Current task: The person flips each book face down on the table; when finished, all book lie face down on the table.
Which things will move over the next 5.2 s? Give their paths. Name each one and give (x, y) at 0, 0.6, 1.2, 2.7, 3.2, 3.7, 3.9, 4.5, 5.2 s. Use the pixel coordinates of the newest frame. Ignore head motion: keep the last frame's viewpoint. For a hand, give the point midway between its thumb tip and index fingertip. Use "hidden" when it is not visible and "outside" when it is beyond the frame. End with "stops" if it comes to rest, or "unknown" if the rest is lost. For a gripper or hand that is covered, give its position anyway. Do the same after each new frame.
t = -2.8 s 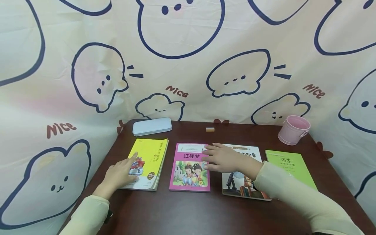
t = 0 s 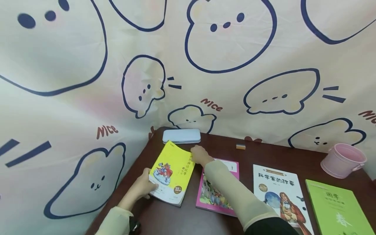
yellow book: (172, 172) (168, 166) (166, 165) (177, 178) (173, 177) stops
left hand: (151, 180) (149, 170) (158, 170) (172, 198) (159, 195) (159, 195) (160, 196) (193, 193) (208, 196)
right hand: (188, 157) (183, 153) (170, 140) (189, 158) (189, 156) (186, 155) (187, 154) (221, 158) (225, 163)

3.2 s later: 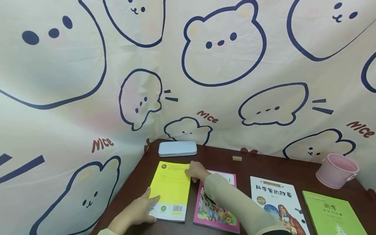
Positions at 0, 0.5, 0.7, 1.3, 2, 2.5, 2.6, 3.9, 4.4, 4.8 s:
pink book: (216, 203) (216, 203) (216, 203) (216, 203) (216, 203) (216, 197) (216, 196) (210, 181) (221, 182) (225, 188)
left hand: (156, 209) (156, 209) (156, 210) (192, 206) (206, 209) (203, 216) (202, 216) (205, 188) (218, 196) (214, 203)
right hand: (186, 167) (183, 166) (184, 165) (218, 168) (223, 174) (223, 173) (224, 174) (211, 168) (220, 152) (230, 157)

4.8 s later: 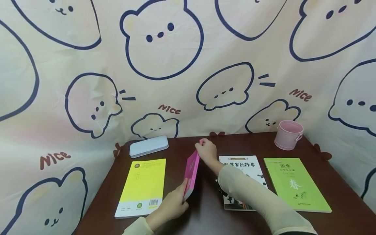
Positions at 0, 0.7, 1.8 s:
pink book: (192, 174) (192, 182) (191, 180)
left hand: (183, 190) (182, 202) (192, 195)
right hand: (195, 145) (202, 159) (205, 157)

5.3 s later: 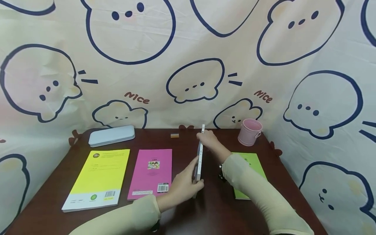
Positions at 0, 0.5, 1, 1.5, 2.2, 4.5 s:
white illustrated book: (200, 157) (206, 162) (204, 168) (203, 170) stops
left hand: (198, 169) (194, 183) (189, 191) (185, 192) (185, 195) (242, 181)
right hand: (194, 136) (204, 136) (210, 148) (213, 157) (212, 159) (245, 158)

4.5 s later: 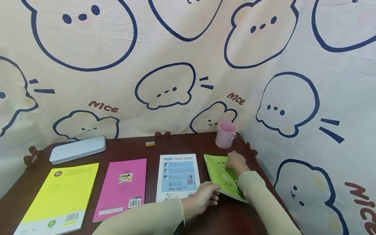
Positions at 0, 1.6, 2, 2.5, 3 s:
green book: (226, 176) (224, 168) (230, 169) (237, 179) (233, 182)
left hand: (216, 187) (223, 177) (229, 182) (226, 209) (221, 207)
right hand: (222, 161) (220, 146) (224, 149) (239, 163) unknown

